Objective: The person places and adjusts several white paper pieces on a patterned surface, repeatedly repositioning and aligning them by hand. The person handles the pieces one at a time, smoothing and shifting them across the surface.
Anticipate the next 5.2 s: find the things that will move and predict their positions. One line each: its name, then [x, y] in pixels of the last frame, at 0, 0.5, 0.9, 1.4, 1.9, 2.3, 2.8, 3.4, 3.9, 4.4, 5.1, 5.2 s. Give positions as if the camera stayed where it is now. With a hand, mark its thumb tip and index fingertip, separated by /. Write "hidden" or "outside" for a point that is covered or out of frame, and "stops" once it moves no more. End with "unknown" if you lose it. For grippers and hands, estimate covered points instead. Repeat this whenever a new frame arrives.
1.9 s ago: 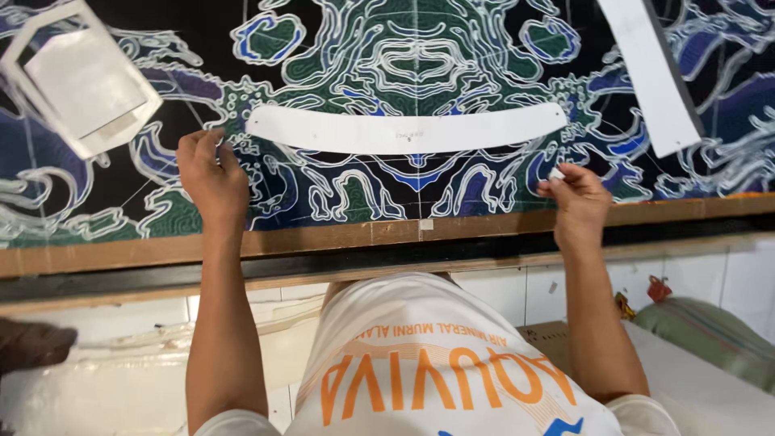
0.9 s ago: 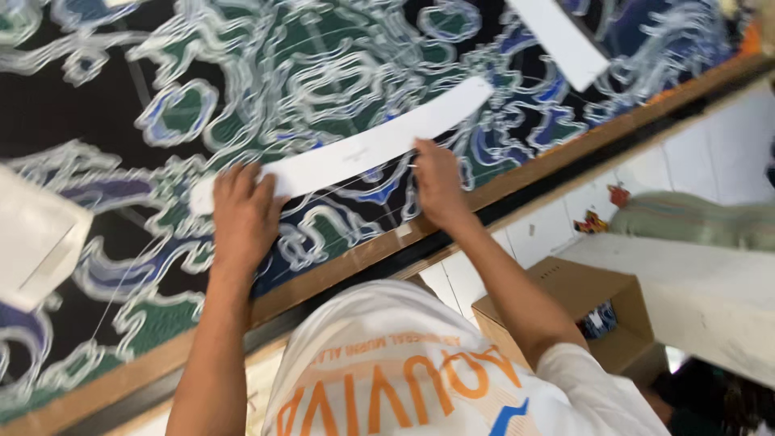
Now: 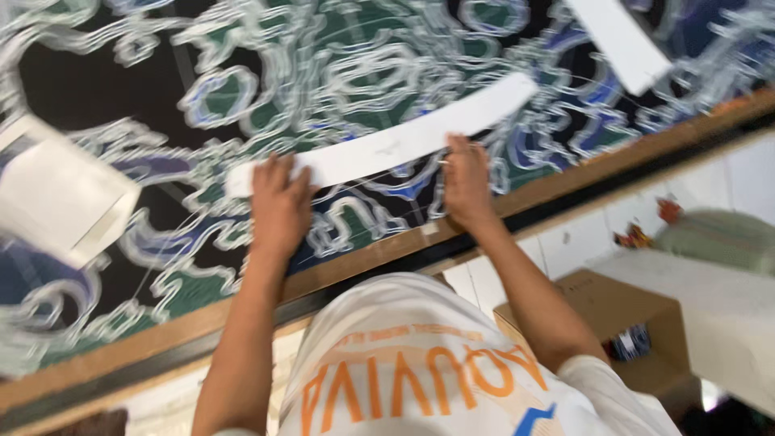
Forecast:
small white tailor's chalk: [382, 179] [342, 195] [345, 193] [349, 190] [352, 188] hidden hidden hidden hidden [498, 127] [594, 74] [593, 74]
left hand: [313, 188]/[309, 168] [293, 186]/[320, 174] [314, 172]/[302, 189] [325, 144]/[322, 188] [328, 165]/[299, 197] [314, 188]/[329, 172] [322, 188]/[362, 170] [419, 167]/[426, 148] [421, 181]/[439, 154] [470, 160]/[495, 132] [475, 157]/[490, 126] [466, 145]/[474, 114]
right hand: [448, 162]/[450, 139] [361, 199]/[349, 194] [296, 210]/[278, 204] [268, 216]/[243, 209] [368, 195]/[352, 191] [348, 201]/[335, 199] [435, 170]/[420, 168] [445, 179]/[442, 173] [506, 152]/[499, 149] [513, 155]/[513, 151] [603, 77]/[610, 69] [599, 75]/[603, 68]

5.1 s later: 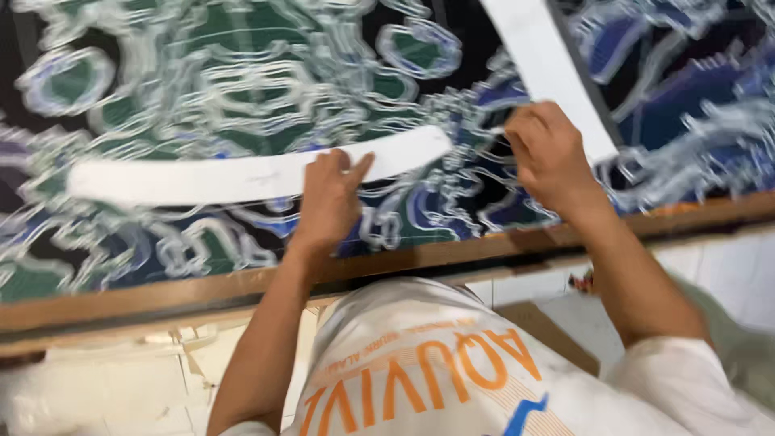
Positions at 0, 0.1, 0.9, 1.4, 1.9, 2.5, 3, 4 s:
small white tailor's chalk: [498, 131] [489, 133] [324, 122] [228, 116] [327, 147] [328, 149] [329, 149] [274, 122]
left hand: [352, 189]/[376, 157] [337, 175]/[348, 142] [174, 152]/[128, 131] [199, 165]/[156, 137] [219, 173]/[172, 146] [224, 176]/[172, 148] stops
right hand: [511, 137]/[514, 131] [499, 135]/[499, 131] [105, 131]/[84, 133] [245, 115]/[219, 112] [331, 165]/[321, 139] [334, 166]/[321, 142] [334, 168]/[323, 143] [291, 134]/[268, 127]

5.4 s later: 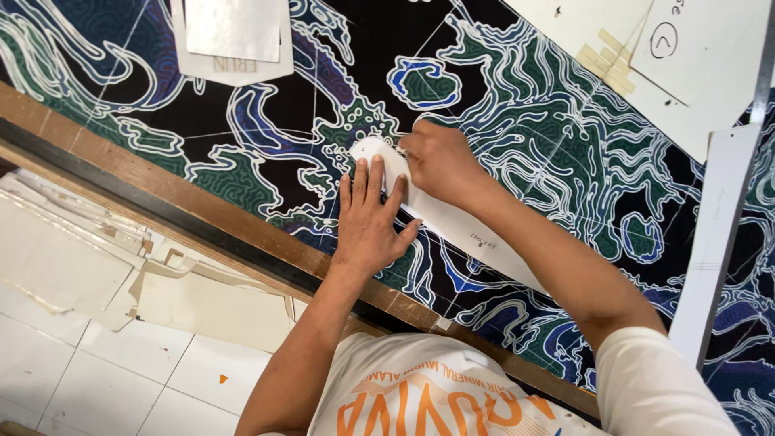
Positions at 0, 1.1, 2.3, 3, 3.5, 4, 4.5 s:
left hand: [418, 223]/[402, 177] [430, 222]/[397, 172] [487, 270]/[499, 252] [526, 300]/[543, 285] [522, 302]/[548, 291] [542, 306]/[554, 293] [561, 308]/[574, 299]
right hand: [410, 154]/[405, 150] [439, 212]/[437, 201] [504, 252]/[510, 249] [552, 277]/[555, 270] [554, 293]/[558, 286] [605, 303]/[604, 296] [582, 298]/[585, 294]

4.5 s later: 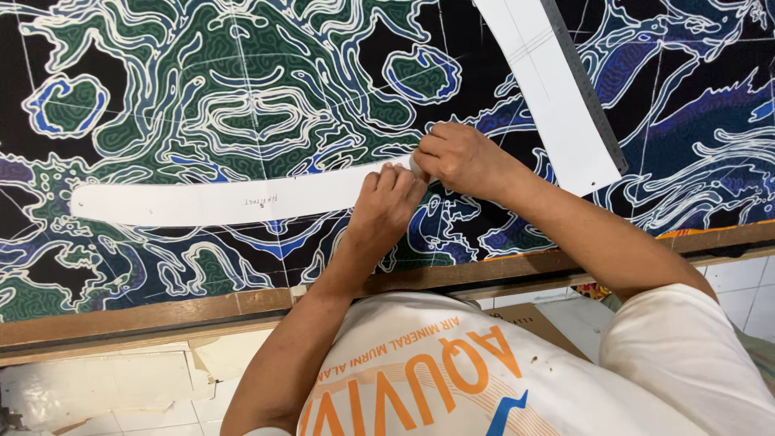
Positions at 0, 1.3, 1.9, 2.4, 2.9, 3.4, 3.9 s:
curved white paper collar template: [262, 200] [262, 200] [273, 213] [272, 150] [267, 157] [268, 157] [272, 160]
small white tailor's chalk: hidden [462, 204] [448, 188] [452, 138] [437, 129] stops
left hand: [407, 193]/[415, 173] [403, 196]/[426, 165] [344, 204]/[356, 187] [223, 176]/[211, 152] [229, 181]/[206, 150] [232, 180]/[207, 151] [223, 181]/[204, 153]
right hand: [428, 164]/[423, 160] [472, 219]/[467, 210] [452, 190]/[454, 186] [454, 132]/[455, 132] [438, 126]/[441, 126] [437, 132]/[442, 127] [438, 133]/[441, 126]

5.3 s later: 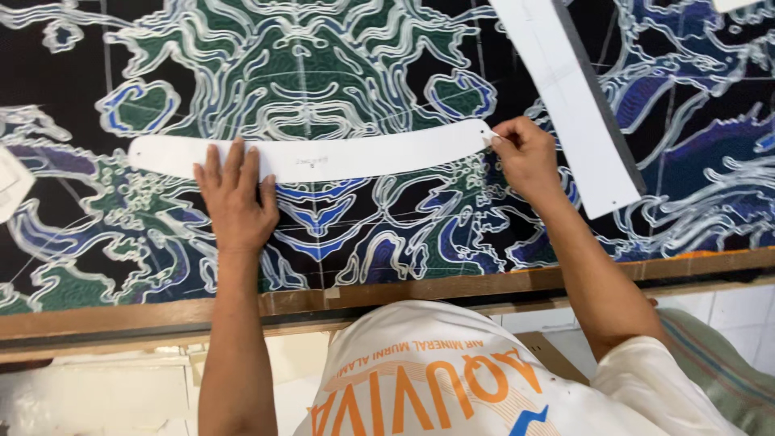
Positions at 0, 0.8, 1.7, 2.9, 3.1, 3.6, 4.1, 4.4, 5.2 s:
small white tailor's chalk: [489, 139] [488, 143] [487, 142] [484, 144] [485, 142] [484, 142] [490, 143] [462, 195] hidden
left hand: [271, 177]/[256, 151] [267, 180]/[253, 153] [260, 178]/[249, 150] [311, 192]/[315, 169] [311, 189]/[314, 167] [308, 186]/[310, 166] [303, 181]/[302, 158] [281, 188]/[278, 164] [169, 158]/[182, 154]
right hand: [494, 139]/[498, 137] [493, 145]/[495, 143] [490, 142]/[492, 142] [487, 146]/[490, 147] [488, 145]/[490, 146] [487, 145]/[491, 146] [492, 148]/[495, 145] [464, 192]/[466, 191] [174, 196]/[158, 192]

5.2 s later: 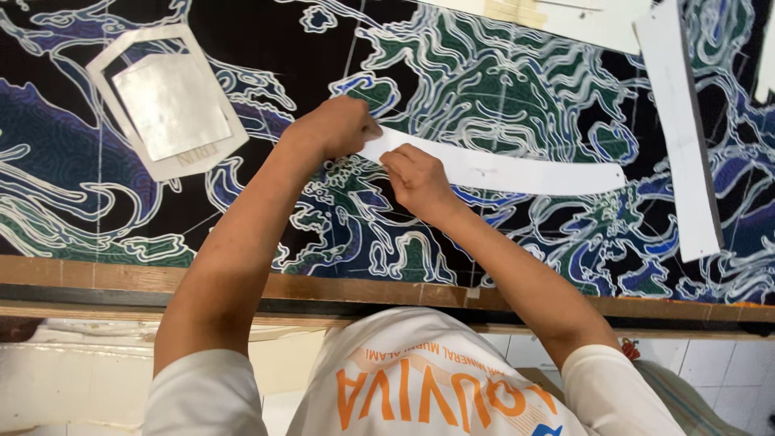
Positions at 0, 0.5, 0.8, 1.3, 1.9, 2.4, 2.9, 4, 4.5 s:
left hand: [366, 135]/[372, 135] [374, 143]/[365, 149] [408, 113]/[367, 152] [393, 146]/[365, 149] [392, 164]/[429, 149] [418, 171]/[448, 154] [473, 179]/[494, 171] [524, 195]/[555, 183] [521, 199]/[554, 185]
right hand: [390, 167]/[383, 160] [362, 166]/[350, 152] [358, 169]/[348, 158] [445, 190]/[434, 181] [425, 186]/[419, 178] [521, 194]/[517, 189] [490, 199]/[489, 194] [567, 207]/[565, 201] [669, 185]/[664, 180]

